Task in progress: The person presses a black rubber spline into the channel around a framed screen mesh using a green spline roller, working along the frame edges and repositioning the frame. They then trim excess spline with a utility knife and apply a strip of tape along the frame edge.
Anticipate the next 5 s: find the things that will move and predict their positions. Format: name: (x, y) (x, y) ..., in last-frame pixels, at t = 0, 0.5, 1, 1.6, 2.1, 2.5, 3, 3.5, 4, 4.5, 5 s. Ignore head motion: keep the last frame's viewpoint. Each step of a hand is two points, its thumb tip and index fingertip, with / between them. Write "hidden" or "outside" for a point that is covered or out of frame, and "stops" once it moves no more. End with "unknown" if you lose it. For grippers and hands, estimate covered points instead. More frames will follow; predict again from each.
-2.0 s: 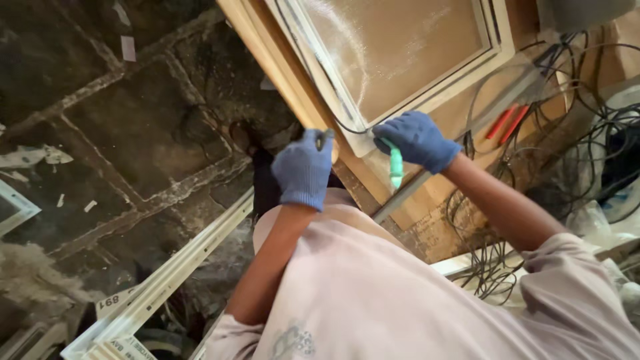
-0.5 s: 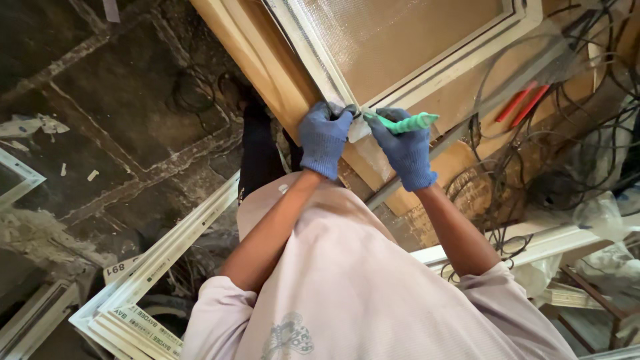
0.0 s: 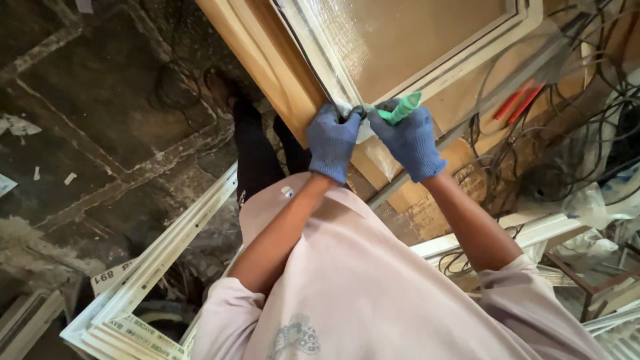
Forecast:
green spline roller: (396, 111) (389, 111) (386, 96) (399, 138) (393, 151) (374, 157) (395, 146) (395, 145) (383, 119) (398, 146) (390, 139)
black rubber spline: (345, 114) (327, 93) (325, 89) (324, 89) (330, 98) (339, 90) (357, 58) (362, 57) (359, 61) (356, 58) (356, 55)
left hand: (360, 108)/(349, 120) (348, 86)/(333, 97) (347, 79)/(336, 99) (344, 78)/(333, 97) (344, 97)/(322, 114) (361, 103)/(347, 107) (358, 60)/(354, 53) (362, 60)/(358, 53) (361, 65)/(360, 54) (359, 61)/(355, 52) (361, 59)/(356, 51)
right hand: (371, 113)/(376, 112) (365, 116)/(375, 118) (361, 103)/(370, 103) (377, 135)/(379, 122) (383, 137)/(380, 129) (372, 135)/(377, 134) (371, 138)/(377, 130) (370, 137)/(377, 130) (365, 123)/(376, 125) (372, 137)/(381, 135) (367, 133)/(376, 131)

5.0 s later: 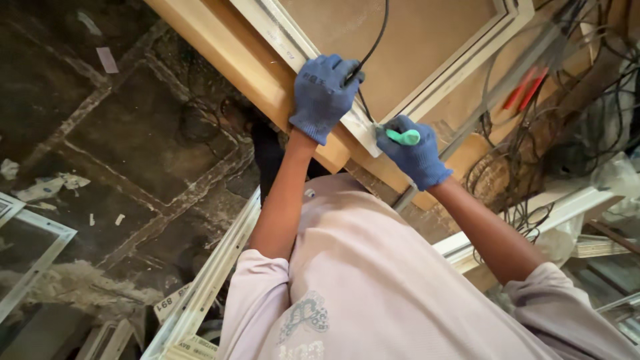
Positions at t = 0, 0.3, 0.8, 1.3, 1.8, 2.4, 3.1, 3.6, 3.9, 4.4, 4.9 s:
green spline roller: (401, 136) (396, 134) (400, 132) (419, 118) (393, 91) (377, 90) (360, 69) (398, 95) (395, 124) (382, 134) (377, 128)
black rubber spline: (357, 70) (355, 64) (348, 59) (352, 121) (332, 119) (332, 119) (332, 119) (332, 119) (332, 119) (338, 94) (304, 41)
left hand: (362, 73)/(356, 67) (358, 67)/(354, 63) (352, 63)/(346, 59) (347, 150)/(341, 148) (329, 77)/(288, 64) (338, 92)/(334, 109) (321, 64)/(312, 85) (307, 75)/(288, 71) (242, 112)/(192, 112) (267, 82)/(270, 81) outside
right hand: (379, 134)/(387, 132) (375, 131)/(384, 129) (371, 127)/(383, 124) (382, 117)/(385, 112) (363, 101)/(364, 97) (357, 104)/(363, 104) (340, 87)/(350, 85) (364, 103)/(369, 99) (369, 123)/(372, 114) (360, 127)/(366, 118) (358, 120)/(366, 119)

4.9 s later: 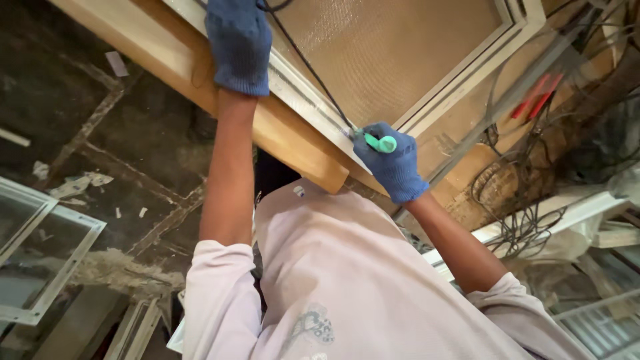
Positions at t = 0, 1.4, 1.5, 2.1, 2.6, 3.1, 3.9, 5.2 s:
green spline roller: (377, 142) (396, 159) (396, 155) (365, 83) (353, 81) (329, 69) outside outside
black rubber spline: (300, 58) (303, 51) (300, 67) (295, 113) stops
left hand: (258, 5)/outside outside outside (261, 93)/(214, 71) (309, 83)/(304, 100) (297, 67)/(289, 87) outside outside
right hand: (357, 135)/(365, 133) (374, 151)/(381, 150) (375, 152)/(382, 147) (335, 96)/(337, 91) (332, 101)/(342, 101) (306, 83)/(319, 84) (244, 21)/(259, 20) outside

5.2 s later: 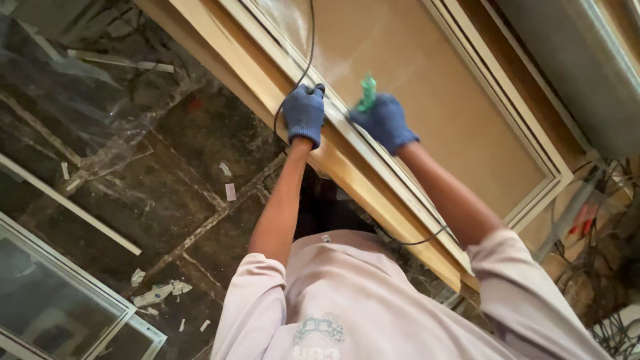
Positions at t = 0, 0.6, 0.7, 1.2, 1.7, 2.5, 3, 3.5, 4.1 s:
green spline roller: (367, 95) (339, 71) (325, 55) (325, 62) (327, 67) (282, 5) outside outside (419, 239)
black rubber spline: (395, 239) (395, 239) (395, 239) (218, 48) (314, 121) (314, 121) (314, 121) hidden hidden
left hand: (324, 80)/(316, 96) (286, 40)/(278, 55) (289, 47)/(282, 65) outside (246, 9)/(240, 25) outside/(238, 18) outside outside (338, 233)/(331, 233)
right hand: (350, 112)/(359, 114) (320, 84)/(331, 85) (308, 75)/(319, 77) (306, 68)/(314, 74) (308, 69)/(317, 75) (261, 13)/(270, 18) outside outside (395, 225)/(392, 222)

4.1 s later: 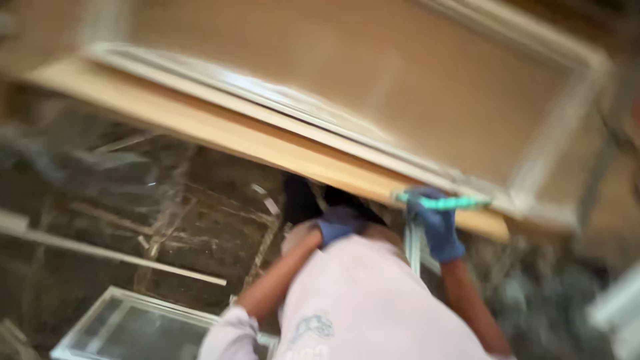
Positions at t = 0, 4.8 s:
green spline roller: (440, 202) (355, 137)
right hand: (409, 198)/(406, 194) (334, 138)/(341, 133)

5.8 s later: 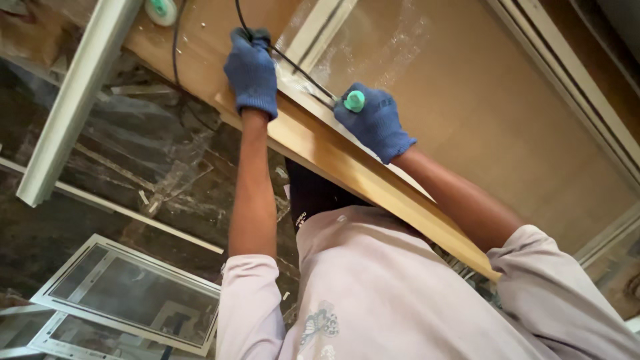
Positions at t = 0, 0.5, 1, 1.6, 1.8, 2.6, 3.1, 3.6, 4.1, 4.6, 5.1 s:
green spline roller: (352, 102) (332, 88) (347, 106) (332, 87) (355, 99) (404, 184) (359, 147) (361, 130) (384, 93) (414, 55) (437, 6)
black rubber spline: (285, 58) (291, 56) (293, 60) (282, 45) (272, 36) (234, 43) stops
left hand: (258, 26)/(254, 33) (280, 48)/(275, 46) (287, 57)/(278, 48) (279, 40)/(270, 33) (271, 28)/(260, 25) (330, 70)/(302, 69) (331, 88)/(305, 88) (332, 91)/(302, 91) (331, 100)/(304, 94) (331, 104)/(304, 96) (327, 112)/(306, 98)
right hand: (337, 103)/(346, 103) (310, 89)/(323, 87) (321, 101)/(333, 98) (318, 92)/(327, 92) (343, 109)/(351, 111) (376, 161)/(374, 166) (334, 122)/(333, 132) (332, 114)/(332, 128) (354, 79)/(350, 101) (378, 45)/(379, 65) outside/(417, 16)

